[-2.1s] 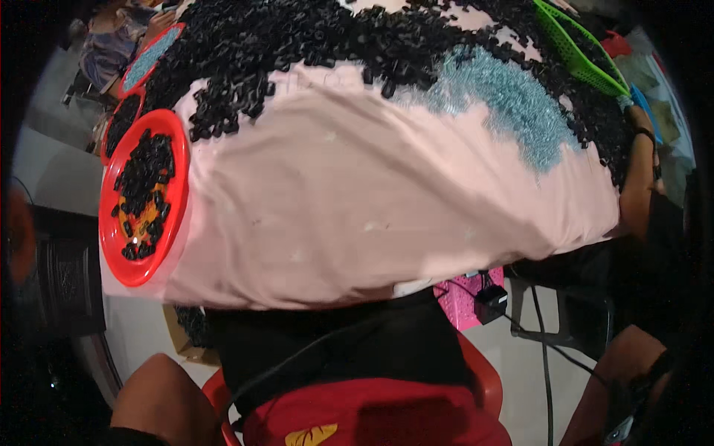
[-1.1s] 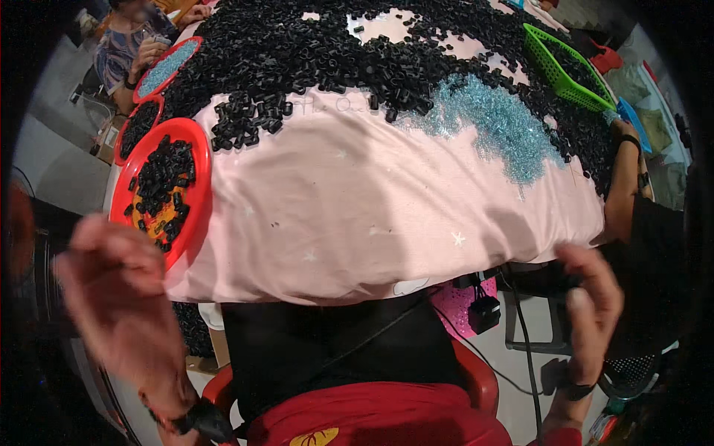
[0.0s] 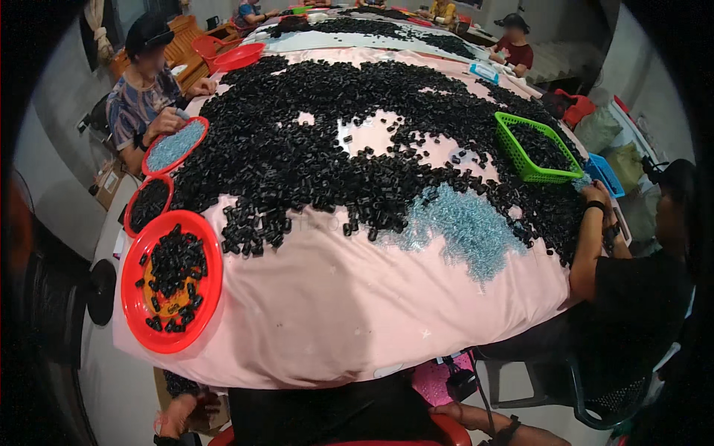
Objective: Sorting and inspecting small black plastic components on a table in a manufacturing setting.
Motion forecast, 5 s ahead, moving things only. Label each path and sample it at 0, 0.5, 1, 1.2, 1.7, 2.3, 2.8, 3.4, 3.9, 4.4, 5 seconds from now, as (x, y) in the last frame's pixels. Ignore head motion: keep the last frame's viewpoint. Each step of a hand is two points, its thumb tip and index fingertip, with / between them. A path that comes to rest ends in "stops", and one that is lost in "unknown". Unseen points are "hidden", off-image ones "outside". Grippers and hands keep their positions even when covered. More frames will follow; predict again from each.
red plastic chair: (451, 428) (451, 432) (452, 424) (453, 421) (454, 412) (460, 406) stops
left hand: (199, 380)/(211, 390) (219, 375)/(229, 387) (226, 369)/(232, 383) (218, 356)/(224, 372) (202, 381)/(207, 395) (209, 382)/(208, 392) (230, 370)/(233, 388) (316, 326)/(311, 332) (190, 159)/(216, 160) (161, 281)/(157, 146) (356, 252)/(363, 220)
right hand: (430, 409)/(429, 419) (422, 417)/(425, 428) (460, 436)/(452, 430) outside (442, 409)/(443, 404) (443, 379)/(447, 372) (451, 377)/(458, 365) (455, 377)/(460, 367) (519, 344)/(519, 348) (400, 232)/(404, 223) (394, 196)/(395, 198)

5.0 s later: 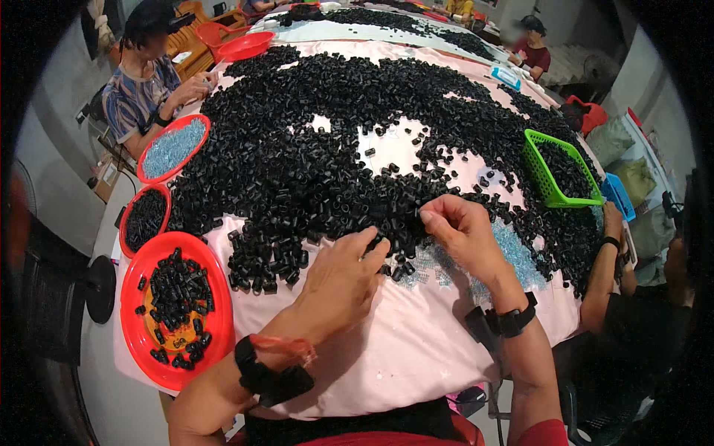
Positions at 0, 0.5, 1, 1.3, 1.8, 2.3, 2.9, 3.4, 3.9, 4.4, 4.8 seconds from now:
left hand: (375, 280)/(385, 246) (484, 336)/(461, 312) (459, 329)/(461, 319) (487, 374)/(495, 366) (491, 322)/(477, 324) (498, 345)/(497, 350) (362, 197)/(376, 238) (365, 302)/(369, 279) (360, 331)/(355, 317) (374, 282)/(379, 263) (352, 275)/(358, 274)
right hand: (421, 220)/(420, 221) (418, 179)/(409, 187) (350, 370)/(343, 360) (312, 434)/(306, 421) (289, 437)/(279, 424) (324, 433)/(304, 420) (484, 266)/(470, 287) (420, 236)/(426, 246) (420, 262)/(422, 259) (414, 274)/(414, 265) (417, 276)/(418, 267)

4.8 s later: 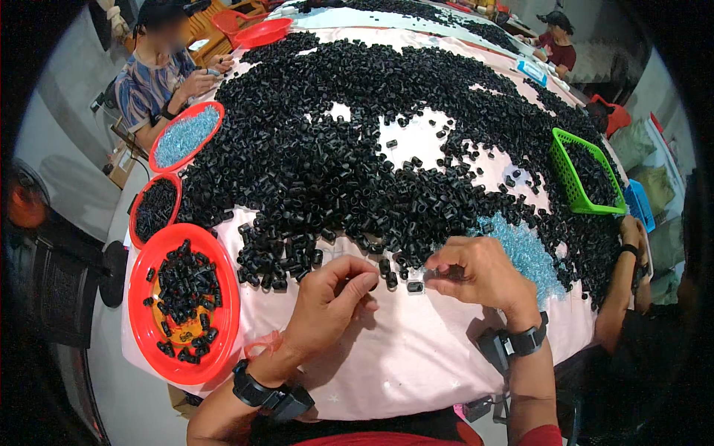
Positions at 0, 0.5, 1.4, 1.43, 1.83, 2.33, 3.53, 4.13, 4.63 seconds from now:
small black plastic cap: (391, 276) (384, 278) (398, 290) (399, 290) (397, 286) (375, 277) (384, 279) stops
left hand: (370, 276)/(375, 275) (384, 285)/(396, 264) (395, 300)/(401, 287) (395, 300)/(402, 287) (393, 293)/(402, 283) (374, 285)/(381, 277) (381, 287)/(386, 278) stops
right hand: (437, 280)/(438, 271) (433, 291)/(430, 282) (412, 293)/(400, 280) (412, 293)/(399, 279) (417, 287)/(405, 276) (424, 282)/(418, 274) (399, 279)/(395, 268) (401, 286)/(383, 268) (401, 281)/(387, 268)

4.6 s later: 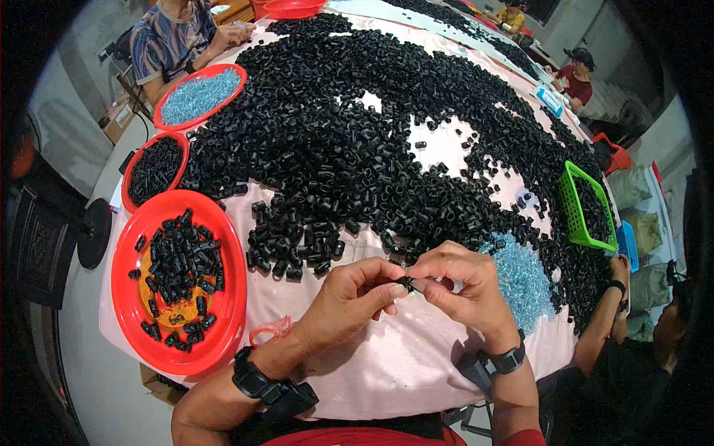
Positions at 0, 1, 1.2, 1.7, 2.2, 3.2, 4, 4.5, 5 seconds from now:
small black plastic cap: (405, 283) (404, 287) (406, 288) (406, 286) (401, 280) (405, 277) (405, 269) hidden hidden
left hand: (402, 289)/(405, 281) (402, 293)/(399, 289) (400, 294)/(399, 290) (401, 294)/(403, 290) (398, 283)/(400, 281) (396, 275)/(412, 283) (384, 263)/(402, 272) (198, 256)/(234, 255) (375, 297)/(388, 302)
right hand: (422, 286)/(411, 271) (420, 293)/(418, 285) (417, 294)/(415, 281) (418, 293)/(419, 284) (411, 290)/(409, 274) (401, 291)/(403, 258) (412, 290)/(417, 263) (418, 278)/(416, 269) (531, 288)/(540, 263)

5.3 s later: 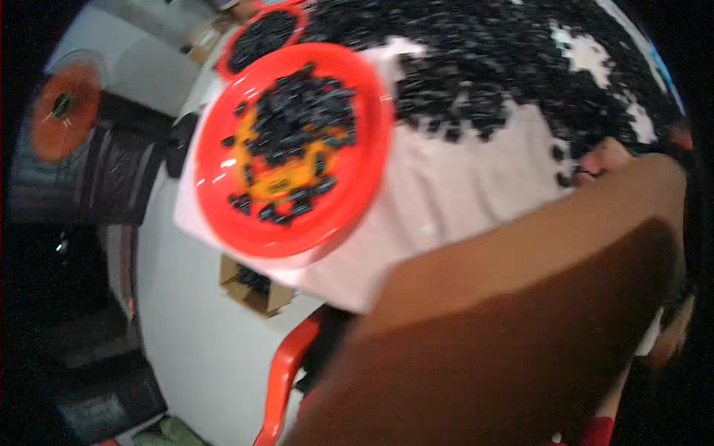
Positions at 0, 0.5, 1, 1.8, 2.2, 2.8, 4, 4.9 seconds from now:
small black plastic cap: (563, 180) (552, 194) (546, 190) (552, 161) (553, 170) (565, 186) (558, 173) (564, 178)
left hand: (605, 176)/(597, 187) (554, 195)/(557, 181) (545, 197)/(554, 177) (555, 160)/(561, 147) (555, 173)/(562, 158) (566, 198)/(568, 179) (565, 175)/(566, 168) (566, 185)/(569, 178)
right hand: (605, 306)/(624, 278) (587, 192)/(587, 188) (579, 207)/(575, 190) (574, 201)/(581, 191) (582, 187)/(582, 177) (584, 195)/(583, 172) (584, 199)/(581, 184) (586, 190)/(585, 167)

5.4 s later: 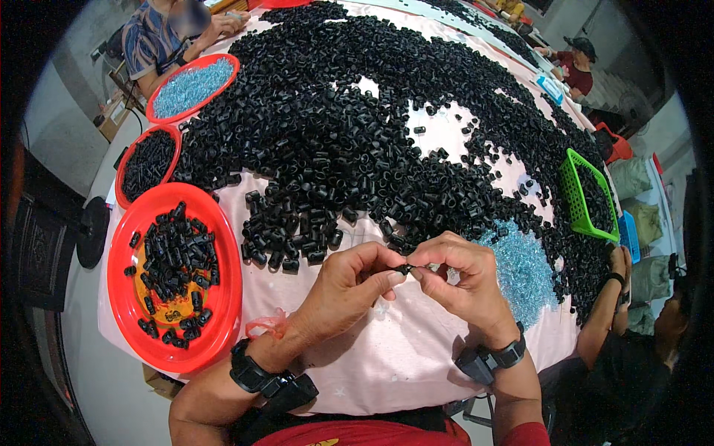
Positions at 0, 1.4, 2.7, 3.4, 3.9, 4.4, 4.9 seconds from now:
small black plastic cap: (403, 269) (397, 264) (410, 269) (410, 272) (419, 264) (416, 273) (378, 271)
left hand: (400, 277)/(403, 266) (401, 268)/(407, 268) (404, 272)/(416, 280) (402, 269)/(412, 287) (390, 248)/(412, 261) (411, 271)/(425, 287) (384, 285)/(402, 291)
right hand: (420, 274)/(412, 259) (400, 293)/(400, 256) (401, 286)/(407, 253) (400, 288)/(404, 259) (407, 281)/(415, 243) (403, 290)/(410, 245) (414, 285)/(417, 235)

